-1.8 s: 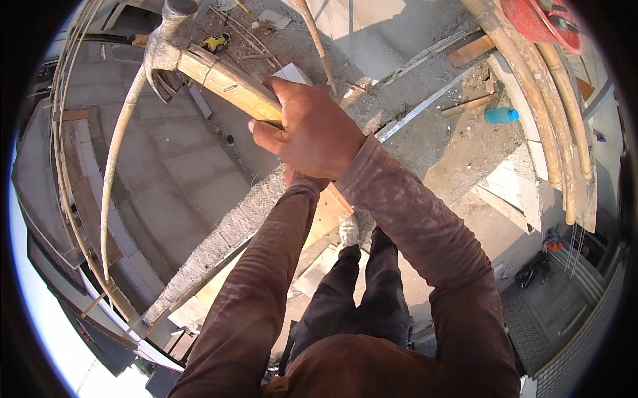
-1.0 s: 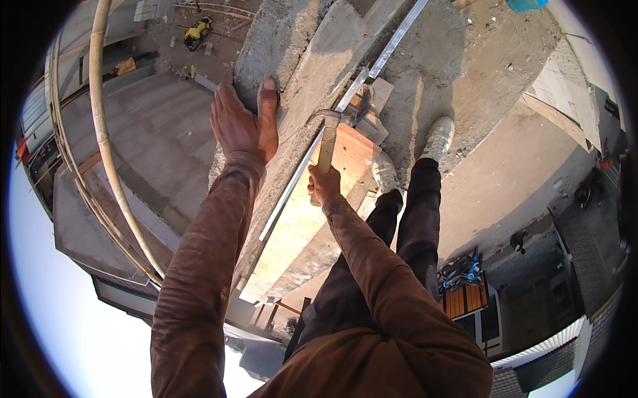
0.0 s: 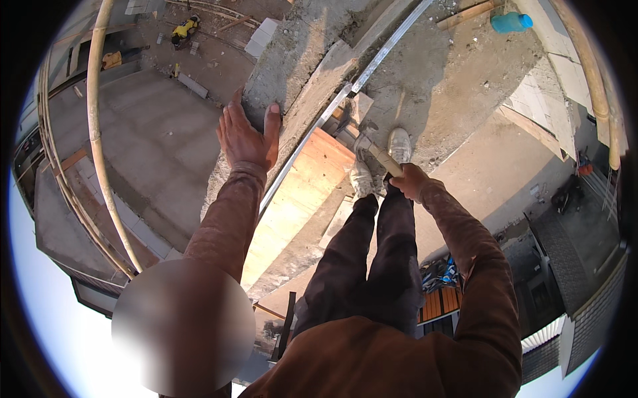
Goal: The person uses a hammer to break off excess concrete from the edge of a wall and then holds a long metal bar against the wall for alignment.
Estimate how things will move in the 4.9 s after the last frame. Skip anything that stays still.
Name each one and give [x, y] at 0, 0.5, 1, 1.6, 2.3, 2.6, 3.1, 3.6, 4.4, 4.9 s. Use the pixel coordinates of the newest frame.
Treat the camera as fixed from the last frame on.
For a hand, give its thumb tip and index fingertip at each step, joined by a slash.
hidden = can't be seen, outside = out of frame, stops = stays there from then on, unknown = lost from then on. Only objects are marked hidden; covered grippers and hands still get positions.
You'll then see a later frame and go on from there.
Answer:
claw hammer with wooden handle: [379, 154] [318, 160] [319, 169] [374, 193] [511, 173] [405, 229] [290, 220] [283, 200] [291, 217] [325, 247]
left hand: [276, 107]/[241, 89] [272, 112]/[231, 97] [275, 106]/[231, 91] [285, 112]/[245, 92] [284, 106]/[246, 90] [283, 108]/[235, 81] [219, 239]/[191, 225] [221, 240]/[196, 221] [225, 232]/[202, 217] [225, 226]/[202, 213]
right hand: [393, 182]/[397, 175] [316, 171]/[321, 167] [321, 169]/[318, 157] [401, 215]/[404, 202] [460, 190]/[460, 191] [392, 249]/[395, 244] [298, 224]/[300, 218] [282, 208]/[284, 206] [300, 235]/[309, 240] [331, 269]/[341, 270]

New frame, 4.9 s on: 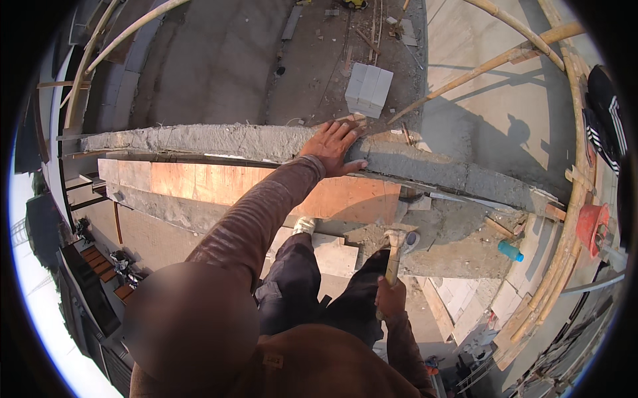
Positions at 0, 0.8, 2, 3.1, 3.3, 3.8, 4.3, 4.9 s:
claw hammer with wooden handle: [393, 261] [416, 270] [263, 182] [268, 185] [276, 188] [246, 227] [386, 243] [455, 94]
long thin wooden strip: hidden hidden hidden hidden [251, 160] [274, 164] [302, 171] [359, 174]
left hand: [362, 163]/[358, 128] [356, 211]/[356, 212] [257, 188]/[253, 177] [253, 189]/[245, 179] [207, 166]/[217, 164] [207, 133]/[217, 141] [216, 157]/[231, 159] [389, 210]/[383, 209]
right hand: [380, 279]/[380, 285] [404, 279]/[411, 279] [250, 192]/[252, 192] [259, 207]/[263, 205] [272, 201]/[277, 203] [245, 248]/[252, 255] [381, 279]/[384, 285] [460, 129]/[468, 124]

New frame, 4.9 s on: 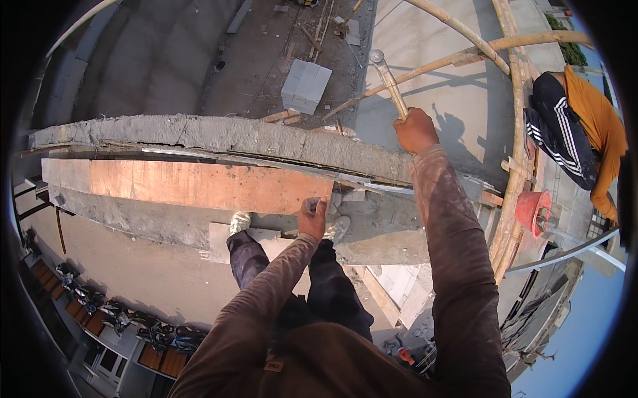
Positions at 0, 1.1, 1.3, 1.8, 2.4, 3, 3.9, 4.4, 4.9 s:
claw hammer with wooden handle: [393, 90] [397, 314] [405, 303] [408, 308] [399, 294] [212, 240] [141, 206] [74, 205] [118, 186]
long thin wooden strip: [294, 165] [333, 182] [308, 202] [296, 218] [315, 227] [202, 300] hidden hidden hidden
left hand: [324, 200]/[318, 199] [408, 207]/[405, 202] [398, 243]/[396, 240] [392, 279]/[390, 277] [344, 238]/[337, 226] [201, 304]/[204, 305] [145, 294]/[151, 295] [59, 198]/[60, 191] [155, 145]/[158, 107]
right hand: [395, 122]/[403, 118] [378, 329]/[378, 331] [387, 318]/[388, 319] [391, 323]/[392, 324] [408, 290]/[408, 289] [296, 213]/[303, 202] [215, 211]/[226, 204] [131, 224]/[141, 217] [140, 186]/[146, 186]

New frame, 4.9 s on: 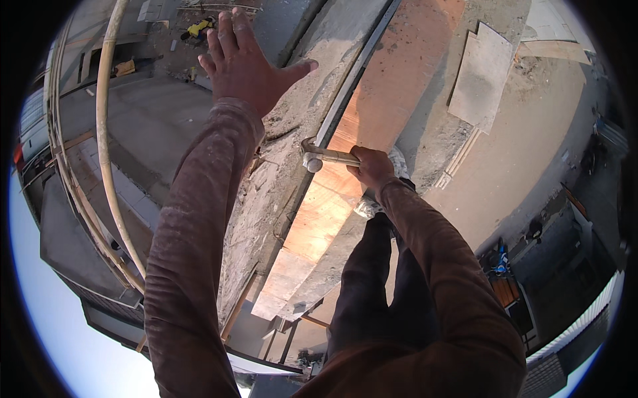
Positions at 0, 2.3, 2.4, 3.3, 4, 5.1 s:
claw hammer with wooden handle: [334, 156] [380, 155] [382, 151] [402, 75] stops
cement-coated formwork board: [314, 80] [314, 80] [314, 80] outside [447, 52] [323, 197]
left hand: [301, 64]/[237, 15] [302, 70]/[246, 23] [301, 71]/[246, 25] [314, 77]/[243, 38] [309, 48]/[243, 34] [343, 301]/[333, 295]
right hand: [349, 167]/[354, 159] [374, 171]/[382, 173] [379, 166]/[387, 167] [387, 19]/[363, 23] [465, 51]/[455, 51] [368, 190]/[373, 202]

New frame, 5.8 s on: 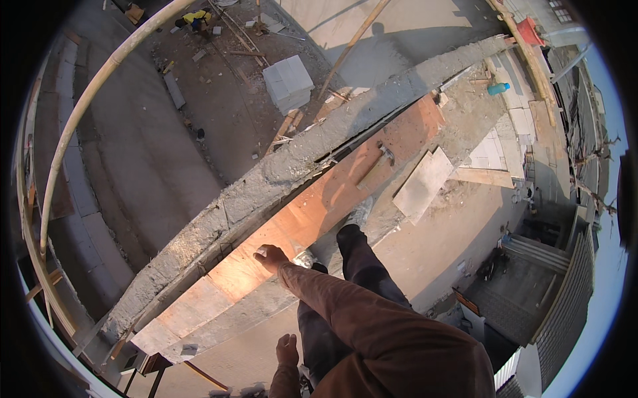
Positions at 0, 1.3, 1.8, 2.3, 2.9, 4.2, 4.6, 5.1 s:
claw hammer with wooden handle: [375, 167] [375, 167] [426, 210] [474, 261] [526, 166] [504, 111] [476, 105] hidden
left hand: [294, 335]/[288, 335] [393, 94]/[365, 71] [368, 111]/[359, 76] [359, 116]/[337, 80] [471, 59]/[460, 50] [480, 65]/[476, 37] [474, 62]/[479, 36] [474, 64]/[471, 35]
right hand: [255, 254]/[261, 249] [365, 174]/[371, 179] [421, 222]/[423, 226] [467, 267]/[465, 273] [526, 175]/[525, 179] [509, 117]/[510, 119] [480, 110]/[481, 113] [466, 106]/[465, 108]

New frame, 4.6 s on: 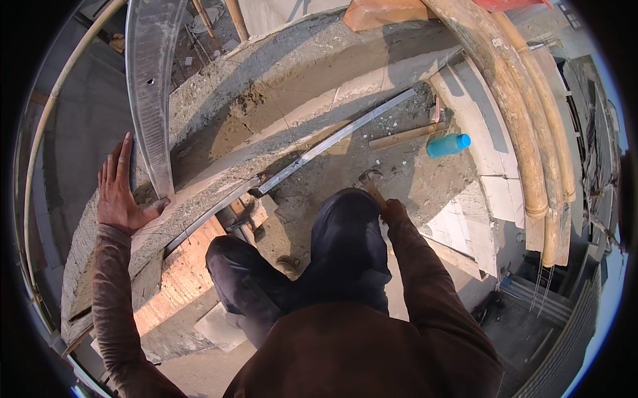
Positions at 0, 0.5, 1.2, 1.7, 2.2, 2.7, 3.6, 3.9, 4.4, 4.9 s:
long silver metal channel bar: [152, 80] [152, 80] [152, 80] [152, 80] [152, 80] hidden hidden hidden hidden outside
left hand: [156, 201]/[126, 134] [170, 199]/[127, 138] [167, 195]/[128, 133] [171, 196]/[130, 132] [172, 195]/[129, 130] [175, 196]/[131, 132] [181, 198]/[133, 129] [179, 200]/[132, 131] [177, 201]/[130, 134] [181, 195]/[133, 130]
right hand: [377, 206]/[380, 211] [357, 194]/[358, 196] [356, 215]/[359, 215] [352, 158]/[366, 151] [328, 134]/[335, 124] [139, 11]/outside [162, 15]/outside [158, 97]/[194, 24] [149, 107]/[191, 23] [158, 101]/[207, 11]

